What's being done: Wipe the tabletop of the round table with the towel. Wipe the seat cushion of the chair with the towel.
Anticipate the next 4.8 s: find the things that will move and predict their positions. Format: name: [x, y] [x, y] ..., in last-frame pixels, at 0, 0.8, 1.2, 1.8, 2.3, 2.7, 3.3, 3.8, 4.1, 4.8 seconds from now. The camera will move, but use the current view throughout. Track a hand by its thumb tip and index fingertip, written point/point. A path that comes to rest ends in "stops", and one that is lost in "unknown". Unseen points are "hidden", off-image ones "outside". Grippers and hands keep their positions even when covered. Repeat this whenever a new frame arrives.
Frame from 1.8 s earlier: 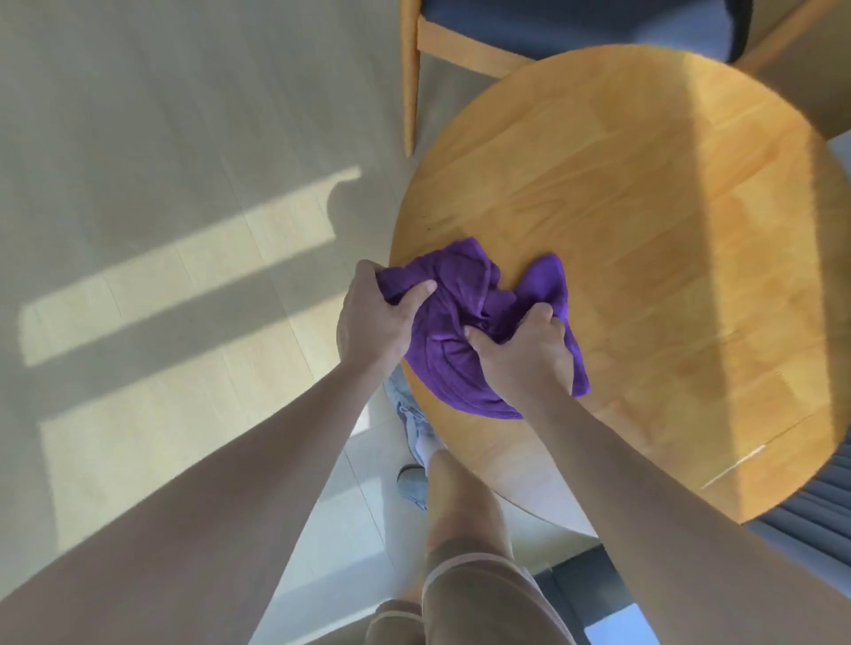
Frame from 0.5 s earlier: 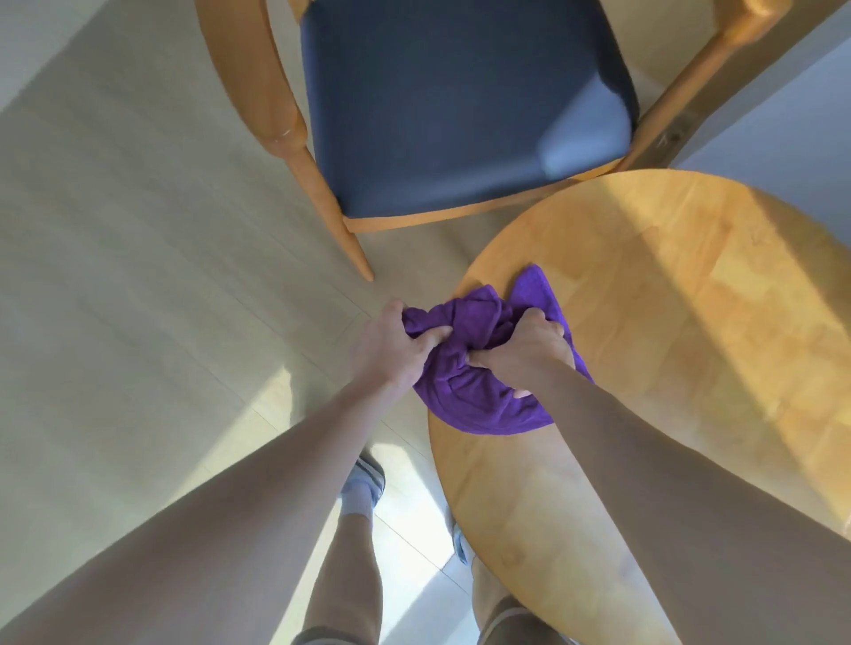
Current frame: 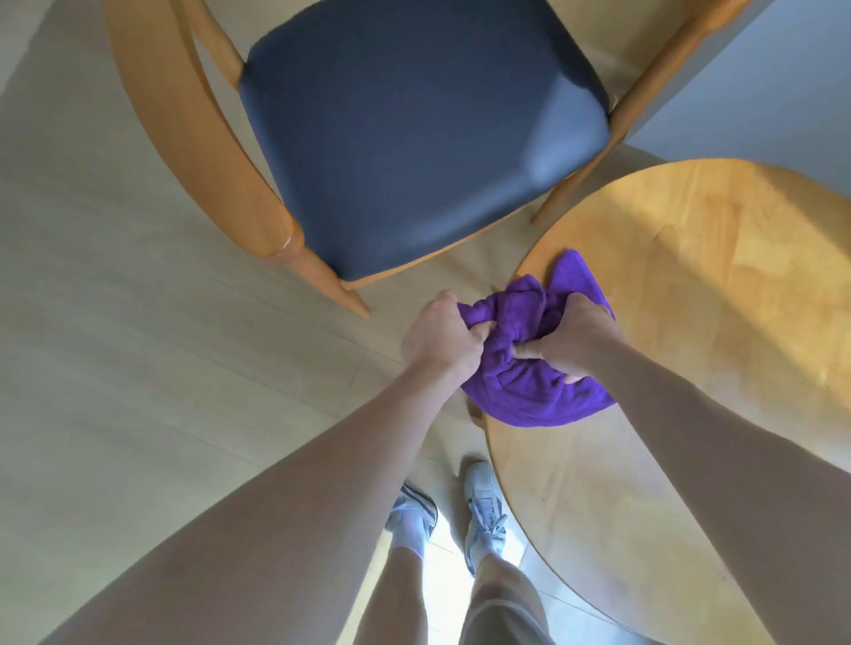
purple towel: [529, 343] [557, 257] [544, 244] [495, 5] [506, 71] [529, 125] [532, 138] [543, 145] [559, 98] [576, 110]
left hand: [489, 316]/[462, 318] [532, 218]/[514, 213] [516, 209]/[500, 194] outside [409, 33]/outside [409, 24]/outside [429, 64]/[510, 2] [425, 88]/[508, 18] [429, 86]/[512, 12] [428, 88]/[511, 9]
right hand: [500, 354]/[559, 323] [524, 249]/[589, 257] [533, 253]/[585, 255] [527, 38]/[556, 44] [450, 11]/outside [547, 90]/[580, 76] [563, 117]/[596, 99] [517, 83]/[536, 70] [563, 93]/[565, 100] [613, 86]/[623, 88]

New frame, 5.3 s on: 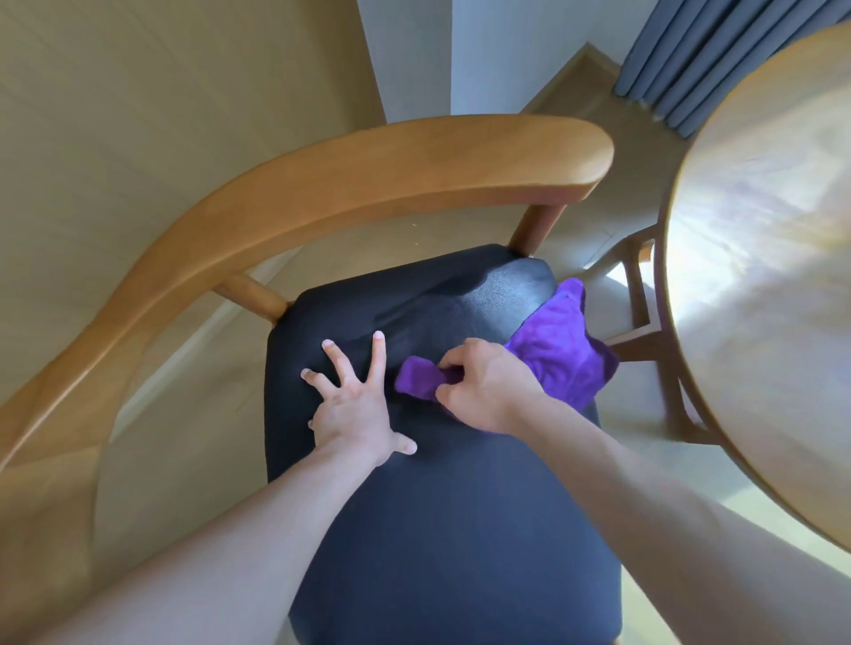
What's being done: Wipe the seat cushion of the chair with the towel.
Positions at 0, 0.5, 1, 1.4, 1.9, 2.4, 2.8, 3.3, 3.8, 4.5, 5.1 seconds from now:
purple towel: [539, 356] [464, 354] [456, 360] [457, 358] [472, 420] [457, 331] [469, 362] [497, 389] [466, 347] [507, 396] [508, 358]
left hand: [419, 442]/[376, 327] [385, 430]/[377, 327] [414, 440]/[375, 327] [417, 445]/[375, 329] [413, 445]/[374, 329] [419, 444]/[377, 328] [416, 444]/[375, 327] [419, 450]/[377, 328] [417, 447]/[376, 329] [417, 447]/[375, 329] [463, 385]/[468, 268]
right hand: [443, 384]/[438, 383] [481, 309]/[496, 251] [429, 288]/[443, 250] [438, 291]/[444, 260] [471, 370]/[458, 314] [448, 242]/[454, 245] [482, 330]/[473, 274] [531, 353]/[510, 323] [470, 278]/[465, 249] [566, 348]/[548, 312] [540, 334]/[528, 307]

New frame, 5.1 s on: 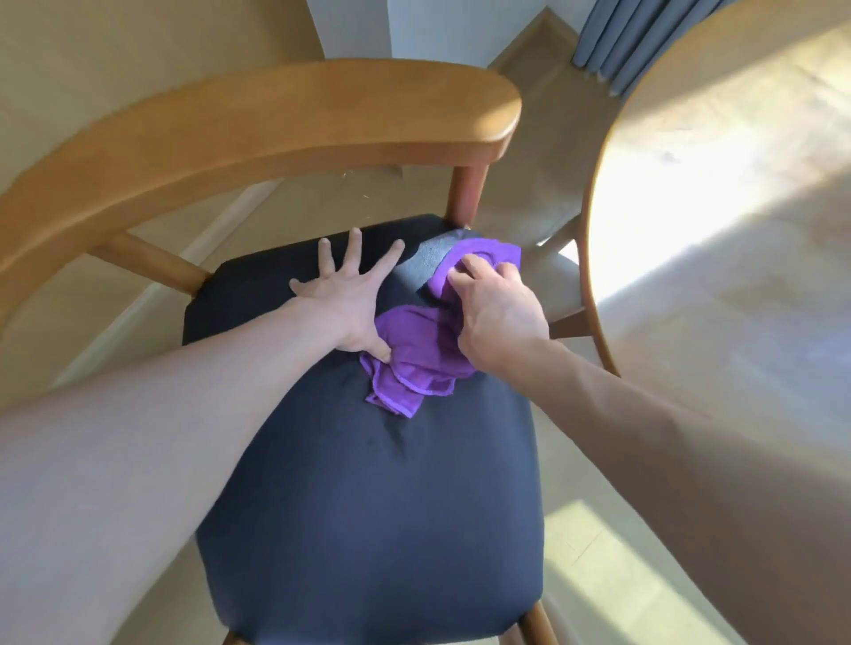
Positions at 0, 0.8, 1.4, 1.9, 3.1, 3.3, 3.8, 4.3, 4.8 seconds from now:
purple towel: [436, 332] [440, 340] [435, 332] [449, 367] [473, 391] [473, 410] [507, 445] [512, 488] [508, 470]
left hand: [391, 361]/[397, 238] [395, 361]/[399, 236] [395, 362]/[398, 237] [414, 373]/[391, 246] [429, 429]/[450, 304] [437, 428]/[444, 303] [469, 479]/[437, 341] [495, 499]/[442, 361] [438, 495]/[446, 360]
right hand: [468, 308]/[458, 281] [487, 318]/[461, 293] [475, 295]/[455, 271] [480, 396]/[476, 334] [468, 310]/[477, 250] [496, 390]/[495, 323] [531, 381]/[536, 319] [540, 486]/[521, 418] [490, 455]/[489, 383]

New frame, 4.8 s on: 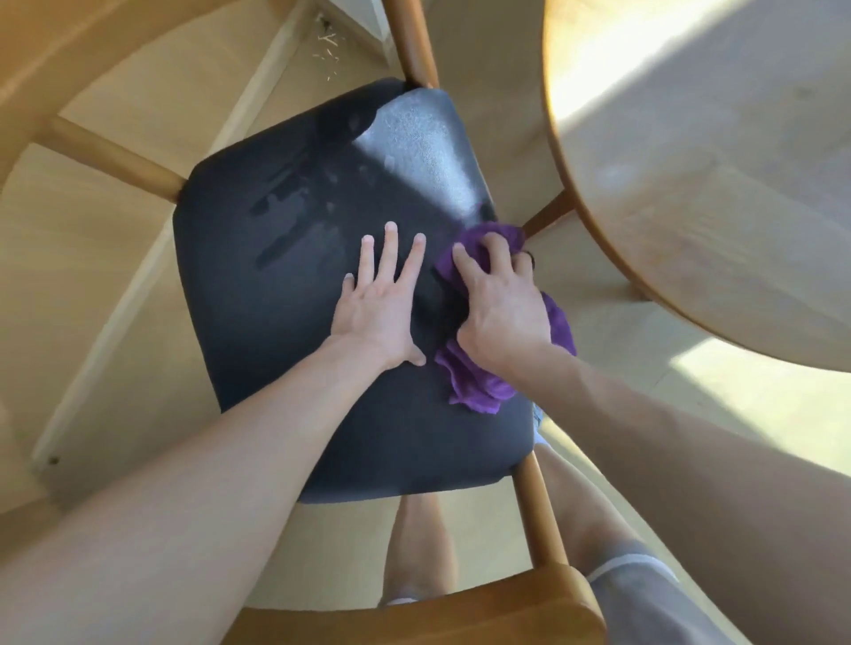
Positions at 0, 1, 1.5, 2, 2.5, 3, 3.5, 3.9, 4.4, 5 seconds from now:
purple towel: [489, 332] [522, 429] [510, 434] [514, 416] [520, 367] [549, 468] [551, 452] [527, 371] [504, 408] [502, 462]
left hand: [425, 363]/[417, 229] [420, 376]/[412, 256] [423, 376]/[411, 258] [425, 394]/[411, 328] [463, 441]/[415, 338] [462, 445]/[416, 341] [487, 488]/[474, 462] [519, 562]/[515, 528] [473, 565]/[484, 562] [475, 574]/[484, 567]
right hand: [470, 320]/[466, 250] [548, 385]/[521, 338] [534, 449]/[516, 412] [525, 436]/[514, 380] [530, 367]/[489, 324] [531, 451]/[498, 437] [558, 458]/[537, 447] [543, 435]/[488, 385] [514, 418]/[477, 404] [511, 457]/[481, 468]

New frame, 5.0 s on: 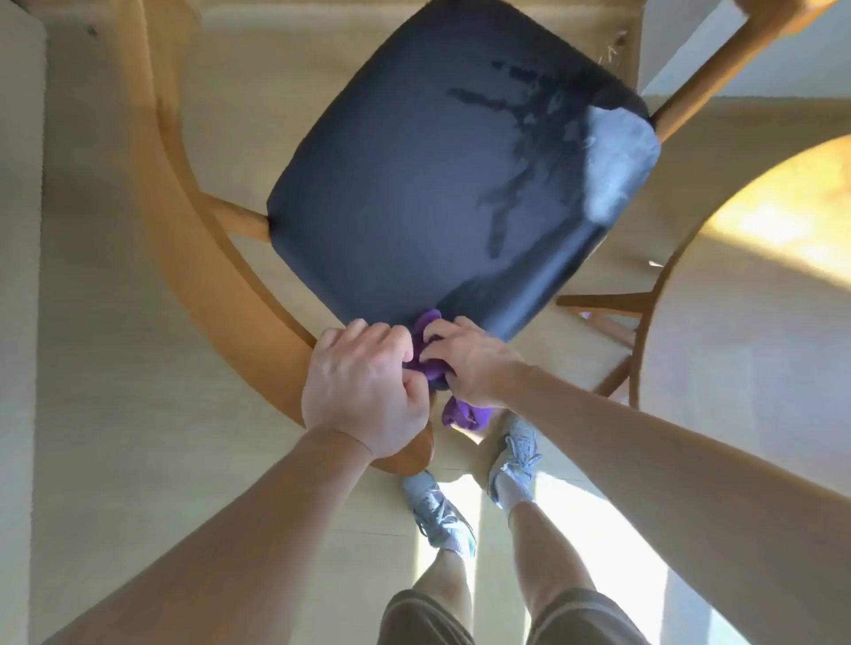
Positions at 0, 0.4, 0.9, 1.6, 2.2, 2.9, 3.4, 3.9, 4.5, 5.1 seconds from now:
purple towel: [436, 366] [465, 320] [439, 321] [416, 321] [421, 326] [392, 320] [404, 336] [385, 305] [394, 303] [361, 269]
left hand: [401, 364]/[401, 373] [403, 371]/[398, 373] [412, 369]/[402, 367] [407, 367]/[398, 358] [387, 360]/[376, 336] [399, 361]/[381, 325] [278, 307]/[275, 291] [280, 292]/[280, 289] stops
right hand: [446, 368]/[419, 356] [467, 306]/[458, 257] [419, 301]/[395, 245] [403, 337]/[361, 300] [407, 324]/[367, 289] [372, 315]/[347, 289] [401, 331]/[381, 337] [366, 325]/[340, 319] [333, 317]/[319, 303] [290, 246]/[267, 247]

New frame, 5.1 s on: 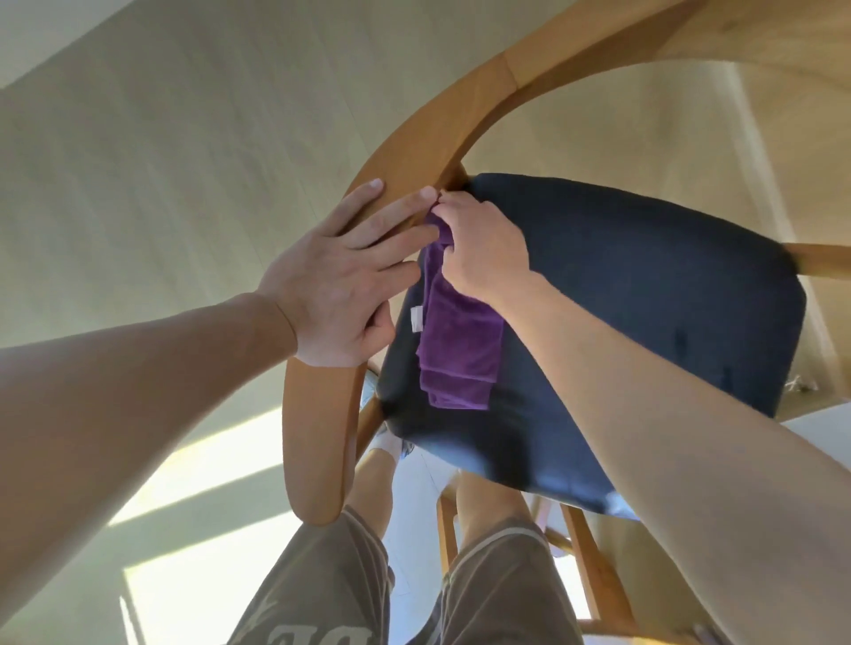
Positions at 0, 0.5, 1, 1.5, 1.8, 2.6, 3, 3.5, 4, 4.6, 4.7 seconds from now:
purple towel: [459, 319] [455, 342] [455, 309] [484, 286] [458, 375] [495, 361] [479, 350] [507, 339] [496, 433] [491, 430] [507, 392]
left hand: [395, 302]/[395, 287] [398, 306]/[401, 287] [399, 304]/[403, 286] [394, 300]/[400, 281] [394, 300]/[399, 279] [396, 301]/[400, 283] [391, 297]/[393, 288] [388, 300]/[392, 292] [399, 353]/[377, 340] [406, 347]/[435, 320] [404, 346]/[441, 315]
right hand: [448, 240]/[437, 214] [386, 359]/[385, 344] [418, 349]/[412, 331] [467, 282]/[477, 215] [445, 361]/[449, 353] [484, 314]/[492, 293] [449, 322]/[457, 310] [511, 281]/[523, 264] [493, 377]/[496, 378] [476, 383]/[488, 380] [514, 320]/[521, 315]

